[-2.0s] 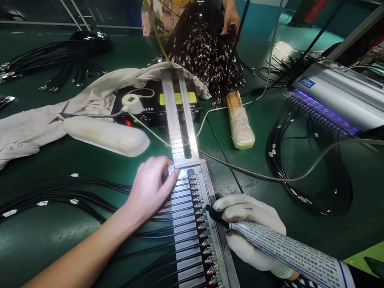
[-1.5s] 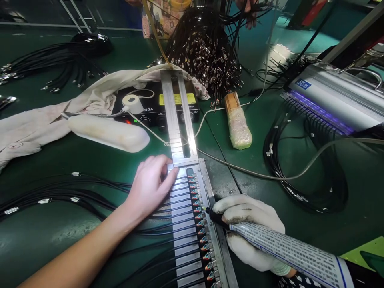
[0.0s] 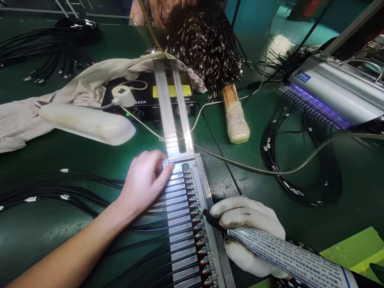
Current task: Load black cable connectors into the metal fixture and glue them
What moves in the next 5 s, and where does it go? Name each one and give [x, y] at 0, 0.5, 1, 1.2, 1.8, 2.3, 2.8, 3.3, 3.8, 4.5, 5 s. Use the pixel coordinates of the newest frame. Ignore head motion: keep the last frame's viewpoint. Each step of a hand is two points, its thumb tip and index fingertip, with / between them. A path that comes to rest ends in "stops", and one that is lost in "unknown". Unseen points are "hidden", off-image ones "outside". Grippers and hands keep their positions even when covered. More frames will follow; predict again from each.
glue dispenser syringe with printed label and black tip: [281, 254] [278, 250] [275, 246] [276, 247] [277, 247] [277, 248] [303, 281] [283, 268] [282, 264] stops
right hand: [225, 243]/[224, 229] [224, 236]/[222, 227] [225, 234]/[221, 222] [225, 235]/[221, 224] [224, 237]/[221, 224] [223, 235]/[220, 223] [237, 258]/[235, 244] [227, 250]/[224, 240] [226, 250]/[225, 236] stops

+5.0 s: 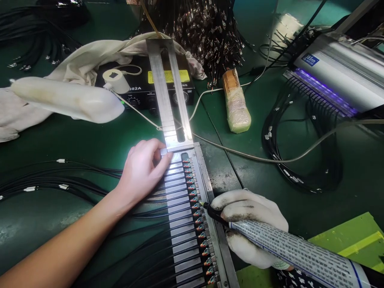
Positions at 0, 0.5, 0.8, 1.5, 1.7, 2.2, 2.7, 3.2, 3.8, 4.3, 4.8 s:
glue dispenser syringe with printed label and black tip: [282, 246] [282, 244] [282, 243] [285, 244] [285, 248] [280, 242] [299, 278] [284, 265] [289, 270] [285, 266] [287, 263]
right hand: [226, 232]/[224, 221] [224, 228]/[223, 218] [225, 230]/[224, 218] [227, 229]/[224, 219] [227, 236]/[225, 223] [224, 232]/[222, 218] [238, 255]/[235, 241] [228, 245]/[225, 234] [233, 250]/[229, 238] [231, 243]/[227, 234] [229, 245]/[227, 231]

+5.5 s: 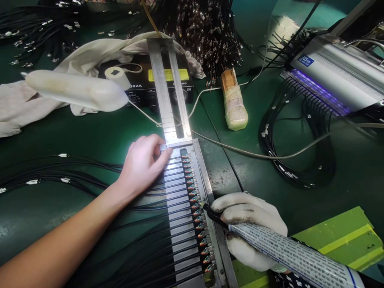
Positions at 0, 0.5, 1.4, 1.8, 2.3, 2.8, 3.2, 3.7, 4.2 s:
glue dispenser syringe with printed label and black tip: [280, 249] [294, 267] [285, 264] [285, 264] [284, 261] [282, 255] [286, 261] [304, 279] [293, 278]
right hand: [226, 234]/[224, 224] [235, 248]/[232, 236] [231, 240]/[227, 235] [232, 243]/[228, 236] [232, 239]/[227, 234] [230, 236]/[227, 227] [231, 242]/[228, 233] [243, 260]/[240, 242] [232, 256]/[228, 241]

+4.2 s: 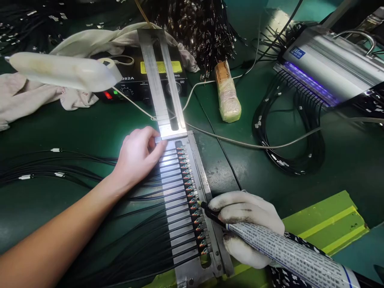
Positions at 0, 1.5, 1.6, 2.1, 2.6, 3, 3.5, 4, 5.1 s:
glue dispenser syringe with printed label and black tip: [277, 248] [278, 247] [276, 245] [276, 243] [276, 244] [278, 246] [279, 247] [290, 260] [285, 258]
right hand: [223, 235]/[220, 221] [226, 237]/[223, 223] [225, 237]/[222, 222] [223, 233]/[221, 220] [225, 232]/[222, 221] [227, 233]/[223, 223] [228, 234]/[223, 224] [234, 248]/[229, 233] [228, 244]/[225, 234]

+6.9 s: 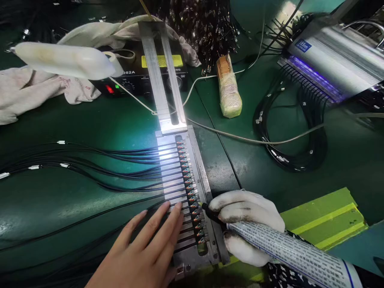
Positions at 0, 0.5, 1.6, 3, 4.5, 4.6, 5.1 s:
glue dispenser syringe with printed label and black tip: [278, 247] [280, 259] [283, 261] [281, 258] [288, 276] stops
left hand: [187, 258]/[185, 222] [186, 265]/[184, 223] [184, 261]/[185, 224] [183, 259]/[185, 221] [188, 280]/[190, 239] [188, 279]/[189, 239] [188, 276]/[189, 237]
right hand: [225, 233]/[221, 225] [227, 238]/[223, 231] [229, 240]/[224, 237] [225, 242]/[222, 232] [228, 252]/[225, 247] [229, 252]/[226, 247] [230, 255]/[228, 248]

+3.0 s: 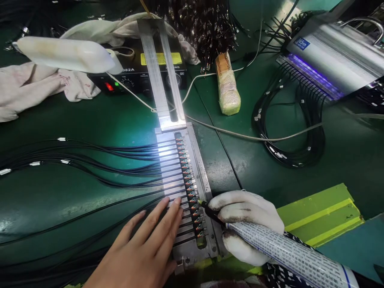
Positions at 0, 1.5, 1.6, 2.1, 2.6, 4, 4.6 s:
glue dispenser syringe with printed label and black tip: [277, 247] [283, 264] [283, 264] [286, 265] [283, 263] [285, 265] [281, 261]
left hand: [183, 251]/[185, 216] [188, 270]/[189, 232] [187, 269]/[189, 232] [187, 267]/[189, 231] [188, 269]/[189, 231] [186, 267]/[188, 231] [188, 266]/[189, 231]
right hand: [223, 233]/[220, 223] [226, 243]/[223, 238] [227, 243]/[224, 238] [228, 245]/[226, 239] [226, 242]/[225, 237] [227, 245]/[225, 239] [227, 241]/[223, 235]

